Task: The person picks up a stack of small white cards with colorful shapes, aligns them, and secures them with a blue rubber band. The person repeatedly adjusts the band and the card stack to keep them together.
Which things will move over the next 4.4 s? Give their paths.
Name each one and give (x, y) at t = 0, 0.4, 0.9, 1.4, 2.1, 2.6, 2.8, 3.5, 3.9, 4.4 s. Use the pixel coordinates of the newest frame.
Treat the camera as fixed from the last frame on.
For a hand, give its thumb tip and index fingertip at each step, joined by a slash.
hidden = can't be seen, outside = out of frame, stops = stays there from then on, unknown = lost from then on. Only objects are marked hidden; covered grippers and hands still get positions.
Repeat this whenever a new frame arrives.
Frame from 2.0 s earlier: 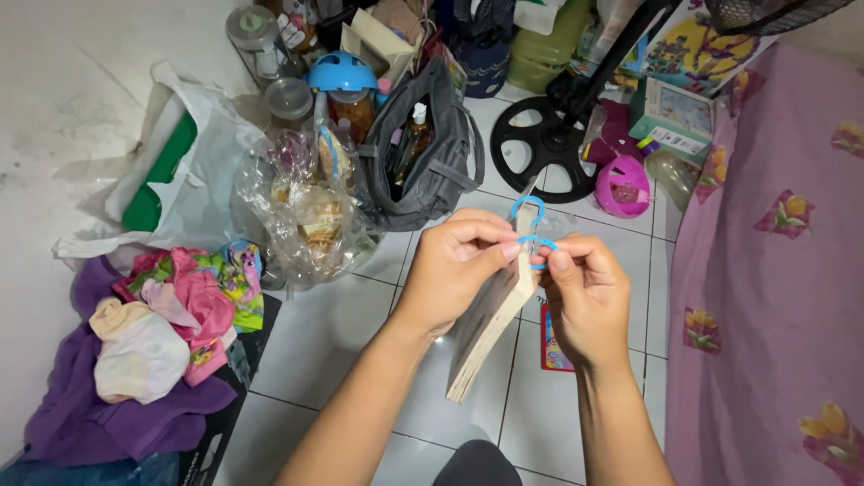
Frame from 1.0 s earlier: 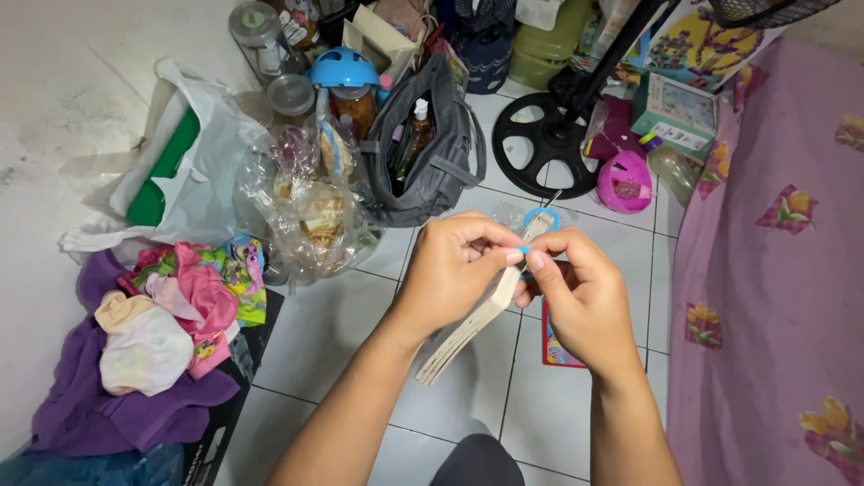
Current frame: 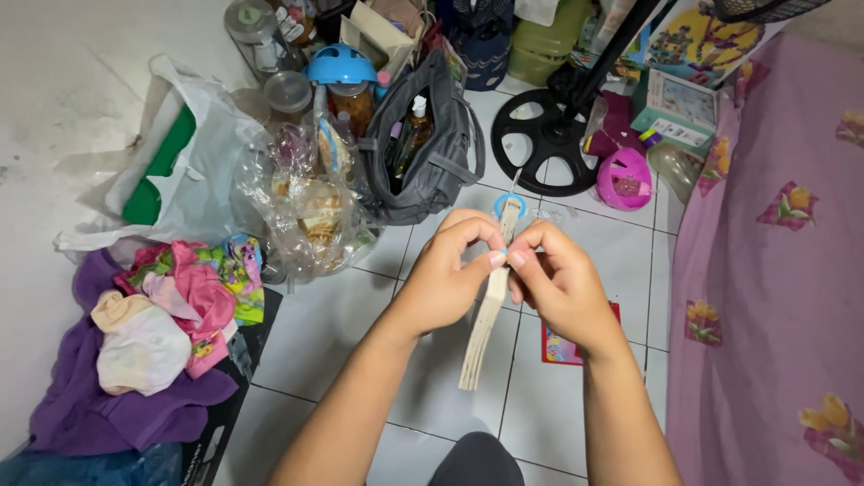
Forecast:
stack of white cards bound with blue rings: (489, 300) (499, 281) (481, 296) (474, 292) (482, 311) (494, 314) (500, 312) (501, 313) (495, 310) (509, 281)
left hand: (500, 259)/(500, 253) (450, 247)/(456, 246) (421, 253)/(426, 254) (401, 241)/(408, 245) (491, 271)/(490, 269) (502, 281)/(504, 276) (508, 280)/(510, 276) (510, 271)/(514, 268) (514, 268)/(520, 246) (527, 309)/(518, 232)
right hand: (518, 252)/(517, 261) (570, 234)/(578, 188) (568, 231)/(579, 218) (578, 246)/(574, 242) (514, 280)/(508, 283) (535, 276)/(519, 288) (539, 270)/(522, 285) (547, 262)/(529, 278) (537, 278)/(523, 276) (534, 274)/(526, 274)

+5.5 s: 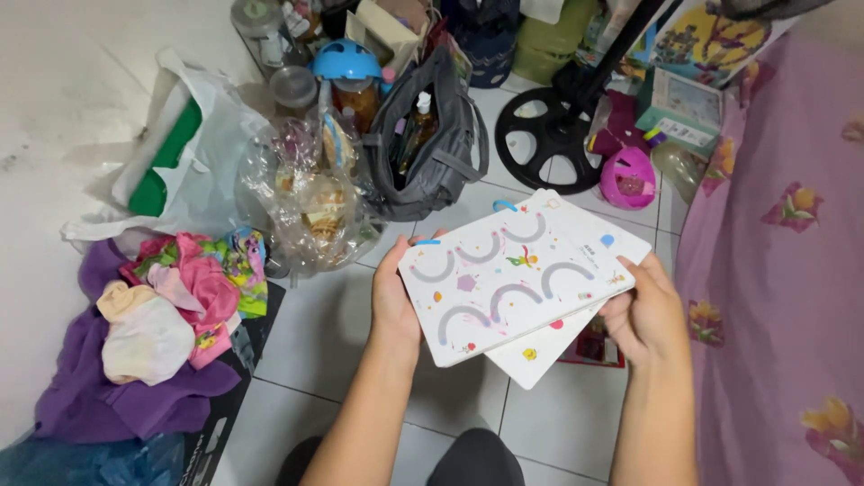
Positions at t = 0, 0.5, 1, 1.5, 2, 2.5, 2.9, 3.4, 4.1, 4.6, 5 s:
stack of white cards bound with blue rings: (516, 278) (503, 257) (491, 261) (509, 264) (480, 265) (500, 258) (503, 267) (506, 276) (513, 285) (543, 295) (548, 327)
left hand: (399, 240)/(418, 241) (389, 233)/(425, 217) (405, 226)/(442, 213) (452, 256)/(453, 201) (448, 255)/(455, 208) (470, 278)/(465, 214) (481, 292)/(490, 239) (495, 284)/(495, 265) (502, 286)/(490, 254) (544, 328)/(531, 286) (538, 334)/(546, 283)
right hand: (622, 263)/(611, 250) (614, 267)/(595, 253) (513, 310)/(520, 290) (557, 256)/(574, 260) (519, 294)/(550, 271) (477, 336)/(482, 285) (514, 268)/(508, 258) (509, 284)/(504, 281) (523, 282)/(518, 280) (553, 286)/(553, 275) (612, 281)/(589, 271)

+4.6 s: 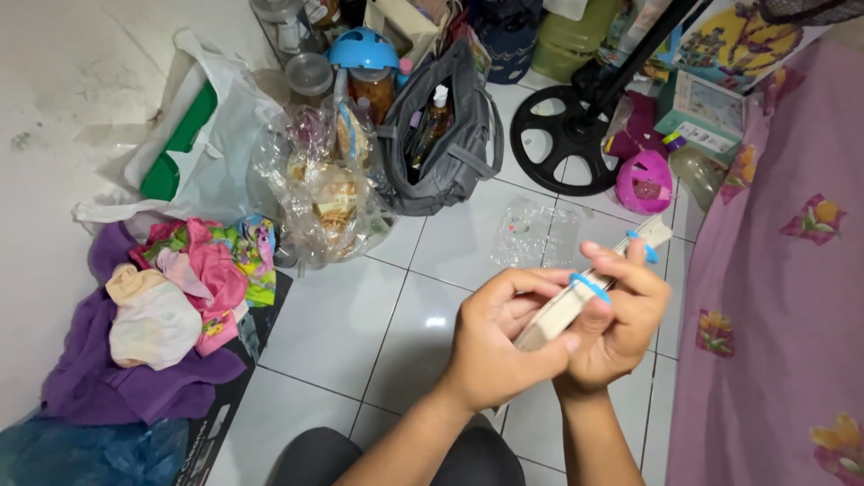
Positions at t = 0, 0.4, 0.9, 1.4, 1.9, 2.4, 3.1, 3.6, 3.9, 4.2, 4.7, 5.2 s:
stack of white cards bound with blue rings: (570, 304) (574, 337) (574, 338) (571, 340) (571, 332) (578, 334) (589, 340) (605, 346) (617, 323) (621, 326) (591, 324) (578, 328)
left hand: (569, 338)/(556, 294) (564, 344)/(573, 292) (567, 316)/(579, 290) (558, 294)/(576, 282) (609, 310)/(631, 269) (592, 280)/(625, 251) (577, 262)/(605, 235) (577, 268)/(611, 253) (535, 310)/(541, 291) (521, 309)/(516, 283) (564, 276)/(553, 244) (564, 278)/(587, 248)
right hand: (583, 296)/(582, 284) (647, 294)/(619, 281) (644, 272)/(611, 286) (629, 265)/(588, 275) (652, 268)/(609, 278) (659, 251)/(622, 266) (616, 255)/(593, 278) (658, 252)/(633, 281) (697, 238)/(670, 276) (720, 231)/(689, 272) (670, 238)/(633, 264) (623, 243)/(600, 264)

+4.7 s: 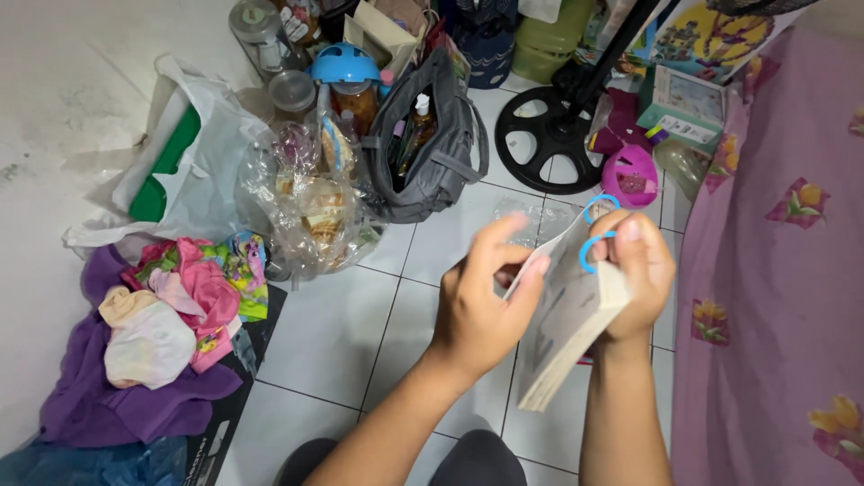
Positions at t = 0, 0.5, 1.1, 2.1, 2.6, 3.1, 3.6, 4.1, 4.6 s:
stack of white cards bound with blue rings: (567, 311) (555, 316) (537, 319) (538, 328) (564, 307) (540, 298) (533, 283) (508, 277) (485, 277)
left hand: (537, 265)/(525, 236) (537, 268)/(557, 237) (546, 261)/(544, 237) (541, 276)/(549, 263) (587, 360)/(570, 263) (537, 314)/(544, 251) (527, 312)/(548, 255) (524, 315)/(547, 258) (517, 319)/(541, 266)
right hand: (637, 221)/(605, 250) (594, 230)/(575, 253) (566, 232)/(560, 258) (592, 239)/(576, 266) (624, 242)/(594, 257) (597, 249)/(586, 262) (576, 261)/(567, 260) (562, 269)/(558, 262) (553, 277)/(549, 271)

